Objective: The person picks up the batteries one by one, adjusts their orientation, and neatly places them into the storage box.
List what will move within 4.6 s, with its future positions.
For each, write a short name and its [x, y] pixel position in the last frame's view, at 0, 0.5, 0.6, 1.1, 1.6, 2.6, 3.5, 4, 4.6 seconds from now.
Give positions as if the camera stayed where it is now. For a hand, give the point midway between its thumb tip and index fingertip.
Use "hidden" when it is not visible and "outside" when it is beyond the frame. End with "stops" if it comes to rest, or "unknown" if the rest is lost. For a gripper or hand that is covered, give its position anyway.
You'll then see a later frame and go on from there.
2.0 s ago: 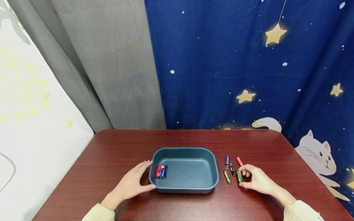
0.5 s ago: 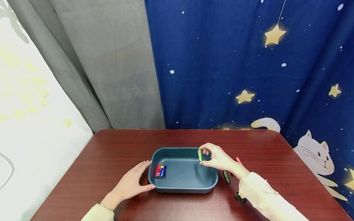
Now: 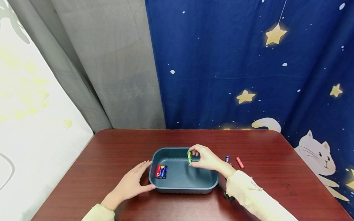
green battery: [190, 157] [179, 161] [177, 163] [171, 169] [169, 172] stops
right hand: [186, 159] [175, 163] [173, 165] [167, 172] [165, 175] [170, 166] [214, 162] [232, 161] [240, 163]

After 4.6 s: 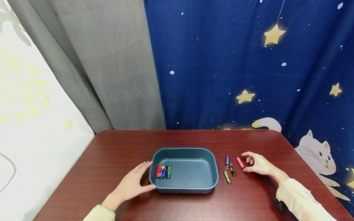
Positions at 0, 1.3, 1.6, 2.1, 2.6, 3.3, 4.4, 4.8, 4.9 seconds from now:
red battery: [240, 163] [237, 161] [234, 158] [216, 150] [199, 154] [180, 165] [173, 172] stops
right hand: [239, 163] [234, 164] [230, 160] [213, 152] [196, 156] [177, 168] [170, 176] [167, 175] [167, 174]

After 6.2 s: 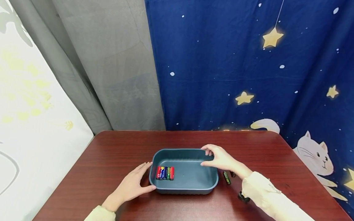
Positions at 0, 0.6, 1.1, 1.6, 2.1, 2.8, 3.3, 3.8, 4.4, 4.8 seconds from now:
green battery: [227, 178] [227, 178] [226, 177] [227, 177] [227, 171] [219, 156] [203, 155] [189, 158] [181, 165] [179, 169]
right hand: [198, 158] [218, 168] [224, 178] [225, 180] [223, 174] [215, 158] [200, 157] [185, 160] [177, 168] [175, 171]

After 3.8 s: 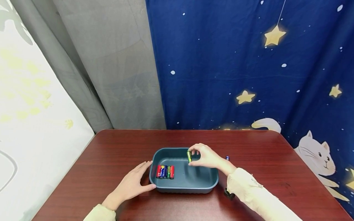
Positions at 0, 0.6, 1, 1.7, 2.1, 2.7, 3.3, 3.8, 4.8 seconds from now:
green battery: [190, 157] [181, 164] [179, 168] [179, 173] [175, 172] [179, 173] stops
right hand: [186, 159] [177, 167] [175, 170] [174, 174] [171, 174] [174, 166] [197, 157] [221, 157] [230, 173]

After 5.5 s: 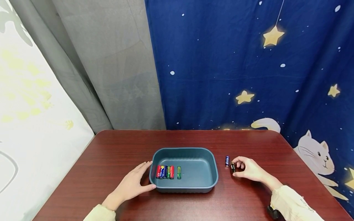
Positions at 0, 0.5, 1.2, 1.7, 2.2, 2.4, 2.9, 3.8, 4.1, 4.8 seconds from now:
black battery: [233, 168] [224, 157] [197, 159] [186, 167] [184, 171] [183, 171] stops
right hand: [230, 170] [221, 158] [193, 160] [183, 169] [180, 173] [179, 174] [175, 175] [177, 171] [179, 168] [205, 151]

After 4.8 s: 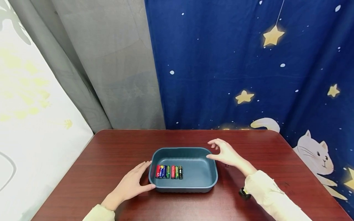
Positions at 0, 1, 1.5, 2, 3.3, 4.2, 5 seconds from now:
blue battery with white lettering: hidden [227, 161] [224, 154] [214, 149] [185, 170] [182, 171] [182, 172]
right hand: [204, 151] [224, 163] [221, 156] [210, 152] [182, 172] [177, 174] [184, 161]

